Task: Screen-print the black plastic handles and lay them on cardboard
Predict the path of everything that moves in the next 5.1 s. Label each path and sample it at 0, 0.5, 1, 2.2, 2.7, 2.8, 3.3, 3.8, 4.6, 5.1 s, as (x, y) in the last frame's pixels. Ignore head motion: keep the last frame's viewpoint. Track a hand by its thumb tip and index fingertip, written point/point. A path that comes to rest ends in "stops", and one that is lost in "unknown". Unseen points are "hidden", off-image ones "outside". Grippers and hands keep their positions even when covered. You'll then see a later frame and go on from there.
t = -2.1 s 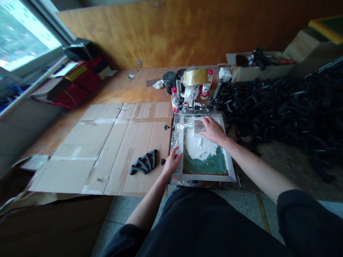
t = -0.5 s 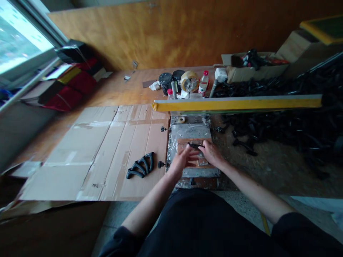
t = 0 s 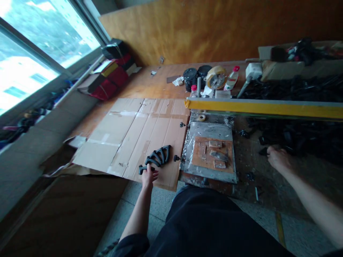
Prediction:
bunch of black plastic handles: (160, 156) (160, 156) (157, 153) (156, 103) (155, 100) stops
black plastic handle: (146, 168) (149, 160) (148, 162) (147, 105) (146, 102) stops
black plastic handle: (266, 151) (211, 149) (216, 150) stops
left hand: (150, 164)/(155, 168) (155, 161)/(151, 165) (170, 157)/(163, 156) (160, 110)/(158, 108) (158, 106)/(155, 100) (156, 109)/(151, 104) (153, 111)/(149, 108) (150, 103)/(149, 103) (150, 105)/(145, 102) (152, 121)/(152, 120)
right hand: (265, 145)/(269, 154) (215, 151)/(209, 149) (180, 155)/(180, 157) (160, 117)/(161, 110) (160, 116)/(161, 109) (160, 116)/(161, 109) (160, 115)/(161, 108) (156, 104)/(156, 102) (159, 121)/(158, 118) (163, 141)/(163, 140)

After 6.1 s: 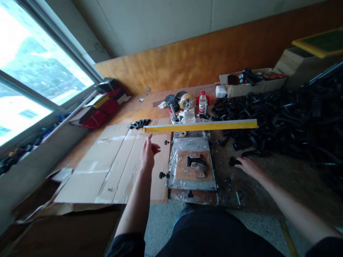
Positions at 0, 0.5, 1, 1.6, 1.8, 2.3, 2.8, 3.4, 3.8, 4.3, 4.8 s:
screen printing frame: (197, 126) (198, 163) (197, 161) (196, 161) (196, 161) (199, 134) (203, 125) (203, 125) (198, 160) stops
ink-covered squeegee: (189, 117) (189, 117) (193, 153) (186, 163) (189, 164) (182, 120) (182, 120) (182, 120) (182, 120) (185, 162) (189, 163)
black plastic handle: (196, 161) (196, 161) (196, 161) (196, 161) (196, 161) (196, 161) (173, 163) (154, 167) stops
left hand: (150, 139)/(153, 137) (175, 166)/(174, 159) (176, 168)/(176, 163) (177, 167)/(176, 162) (176, 167)/(176, 163) (155, 133)/(165, 131) (174, 161)/(179, 168) (158, 136)/(167, 142) (170, 156)/(174, 154) (177, 165)/(176, 159) (177, 164)/(175, 159)
right hand: (236, 164)/(235, 161) (198, 139)/(196, 128) (196, 151)/(197, 151) (195, 164)/(192, 166) (194, 166)/(191, 167) (214, 138)/(215, 140) (204, 164)/(201, 166) (196, 163)/(190, 161) (215, 145)/(211, 141) (194, 163)/(192, 166) (192, 167)/(189, 167)

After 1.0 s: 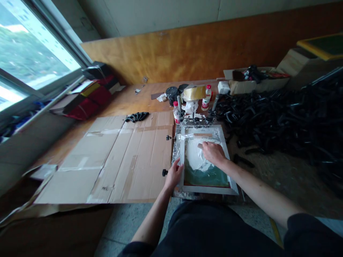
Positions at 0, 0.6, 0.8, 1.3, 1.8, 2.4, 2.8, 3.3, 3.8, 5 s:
screen printing frame: (205, 158) (204, 158) (204, 158) (222, 130) (222, 120) (222, 120) (210, 157) (204, 157) (204, 157) (219, 122)
ink-covered squeegee: (203, 150) (199, 161) (203, 162) (200, 113) (200, 113) (200, 113) (200, 113) (199, 161) (201, 161) (197, 112)
black plastic handle: (201, 159) (201, 159) (201, 159) (201, 159) (178, 160) (160, 165) stops
left hand: (182, 165)/(180, 159) (182, 164)/(180, 159) (182, 164)/(180, 160) (168, 127)/(176, 125) (181, 158)/(184, 165) (165, 130)/(173, 137) (179, 153)/(181, 150) (182, 162)/(180, 156) (183, 161)/(180, 155) unknown
right hand: (204, 148)/(204, 147) (204, 162)/(200, 164) (202, 164)/(199, 164) (223, 135)/(223, 137) (212, 162)/(210, 163) (203, 160)/(197, 158) (225, 142)/(219, 138) (202, 161)/(200, 163) (200, 164)/(197, 164) (248, 151)/(242, 150)

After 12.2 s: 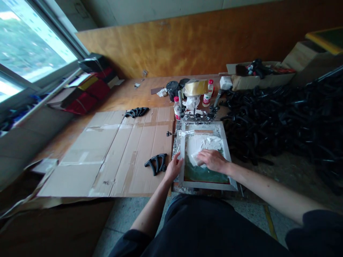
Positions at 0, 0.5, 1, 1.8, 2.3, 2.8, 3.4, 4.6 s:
screen printing frame: (205, 154) (205, 155) (224, 120) (220, 118) (224, 115) (210, 154) (205, 154) (225, 118)
ink-covered squeegee: (200, 158) (203, 158) (203, 107) (203, 107) (203, 107) (203, 107) (201, 161) (202, 108)
black plastic handle: hidden hidden (203, 154) (166, 164) (147, 170) stops
black plastic handle: hidden hidden hidden (236, 151) (200, 154) hidden hidden (200, 154)
left hand: (182, 159)/(180, 153) (183, 159)/(180, 153) (168, 123)/(178, 122) unknown
right hand: (204, 158)/(201, 159) (201, 159)/(197, 158) (225, 128)/(224, 131) (238, 155)/(235, 153) (202, 156)/(198, 151) (227, 143)/(227, 140) (205, 159)/(200, 161) (203, 155)/(205, 155)

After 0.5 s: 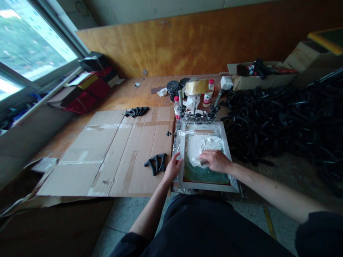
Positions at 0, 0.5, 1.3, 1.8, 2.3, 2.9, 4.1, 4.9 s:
screen printing frame: (205, 155) (225, 120) (220, 119) (225, 115) (210, 154) (205, 154) (226, 118) (226, 118)
ink-covered squeegee: (203, 159) (203, 108) (203, 108) (203, 108) (203, 108) (200, 162) (202, 109) (202, 109)
black plastic handle: hidden (202, 155) (165, 165) (146, 170) stops
black plastic handle: hidden hidden (236, 152) (200, 154) hidden hidden (200, 154) (142, 174)
left hand: (182, 159)/(180, 153) (168, 123)/(178, 123) unknown
right hand: (201, 159)/(197, 158) (225, 128)/(225, 131) (238, 156)/(235, 153) (202, 157)/(198, 152) (227, 144)/(227, 140) (204, 160)/(200, 161) (202, 155)/(205, 155) (243, 149)/(241, 145)

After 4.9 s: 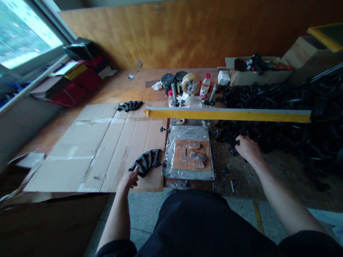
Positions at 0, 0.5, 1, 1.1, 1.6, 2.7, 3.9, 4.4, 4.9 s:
screen printing frame: (220, 114) (220, 118) (199, 150) (199, 151) (200, 151) (222, 115) stops
ink-covered squeegee: (194, 102) (194, 102) (191, 131) (190, 135) (190, 155) (193, 104) stops
black plastic handle: (151, 158) (151, 158) (151, 158) (151, 158) (151, 158) (151, 158) (144, 150) (140, 145) (134, 115)
black plastic handle: (145, 161) (145, 161) (145, 161) (145, 161) (145, 161) (145, 161) (137, 151) (135, 144) (128, 115)
black plastic handle: (139, 165) (139, 165) (139, 165) (139, 165) (139, 165) (139, 165) (128, 152) (127, 143) (122, 114)
black plastic handle: (134, 170) (133, 173) (133, 173) (133, 173) (133, 173) (133, 173) (121, 154) (120, 144) (117, 115)
black plastic handle: (236, 146) (191, 151) hidden hidden hidden (184, 150) (113, 159) (112, 148) (111, 116)
left hand: (141, 165)/(141, 175) (156, 117)/(170, 117) (174, 156)/(172, 149) (174, 155)/(173, 149) (175, 155)/(173, 150) (181, 154)/(188, 157) (137, 161)/(133, 157) (138, 152)/(134, 146) (132, 120)/(129, 117)
right hand: (236, 145)/(234, 142) (196, 155)/(192, 151) (197, 134)/(198, 124) (192, 139)/(192, 135) (197, 156)/(192, 156) (190, 153)/(192, 153) (141, 162)/(145, 155) (145, 169)/(145, 159) (149, 173)/(148, 164)

